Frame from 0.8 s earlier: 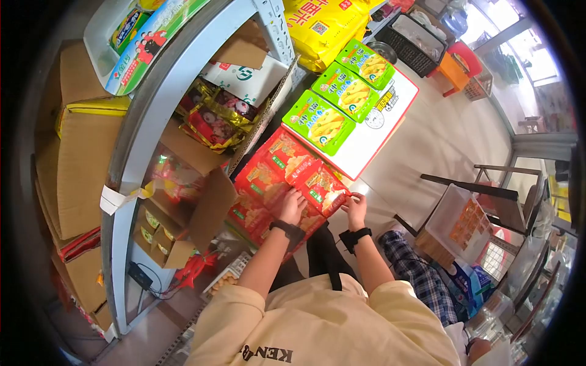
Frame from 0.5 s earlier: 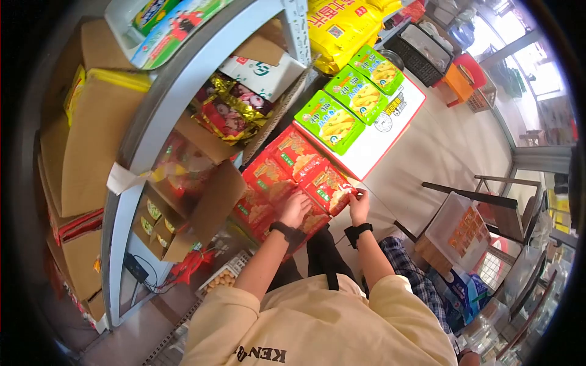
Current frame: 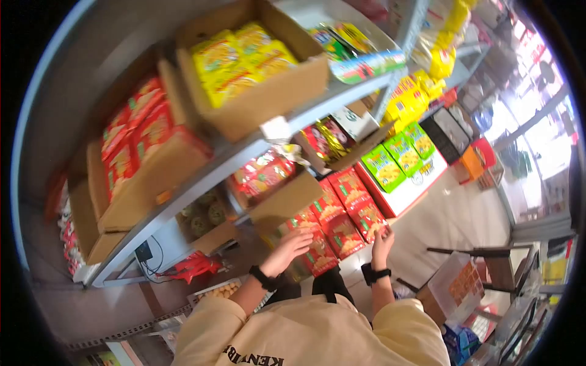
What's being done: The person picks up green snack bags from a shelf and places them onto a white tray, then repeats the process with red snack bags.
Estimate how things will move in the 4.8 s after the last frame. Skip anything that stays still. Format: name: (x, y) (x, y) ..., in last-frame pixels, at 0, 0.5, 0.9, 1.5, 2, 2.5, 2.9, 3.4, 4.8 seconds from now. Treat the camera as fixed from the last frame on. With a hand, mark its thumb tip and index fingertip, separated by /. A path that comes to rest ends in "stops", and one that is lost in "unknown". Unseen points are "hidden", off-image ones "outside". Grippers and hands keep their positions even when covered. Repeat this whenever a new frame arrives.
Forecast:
red snack bag: (122, 169) (122, 169) (122, 169) (116, 168) (123, 203) (193, 250) (265, 264) (323, 258) (338, 230)
left hand: (301, 234)/(309, 229) (126, 263)/(131, 241) (81, 221)/(88, 195) (82, 212)/(89, 196) (92, 242)/(107, 229) (155, 253)/(168, 240) (231, 261)/(245, 255) (301, 252)/(306, 250) (303, 232)/(307, 229)
right hand: (376, 231)/(386, 226) (177, 256)/(173, 249) (110, 193)/(120, 178) (115, 172)/(127, 155) (120, 222)/(117, 202) (217, 266)/(211, 257) (294, 282)/(289, 274) (345, 272)/(345, 275) (346, 219)/(348, 214)

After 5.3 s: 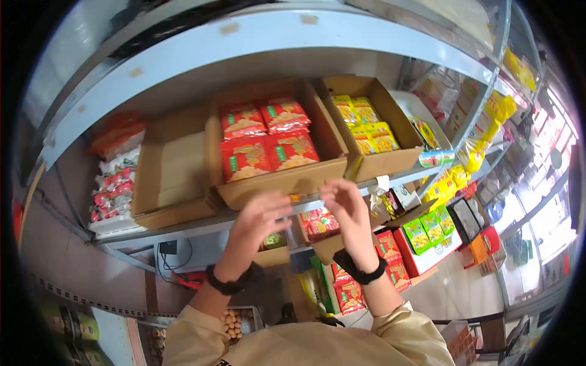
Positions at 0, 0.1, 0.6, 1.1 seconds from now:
left hand: (270, 214)/(279, 194) (239, 187)/(252, 165) (262, 106)/(267, 112) (268, 106)/(266, 113)
right hand: (330, 202)/(329, 186) (319, 168)/(315, 150) (305, 102)/(299, 108) (299, 101)/(295, 107)

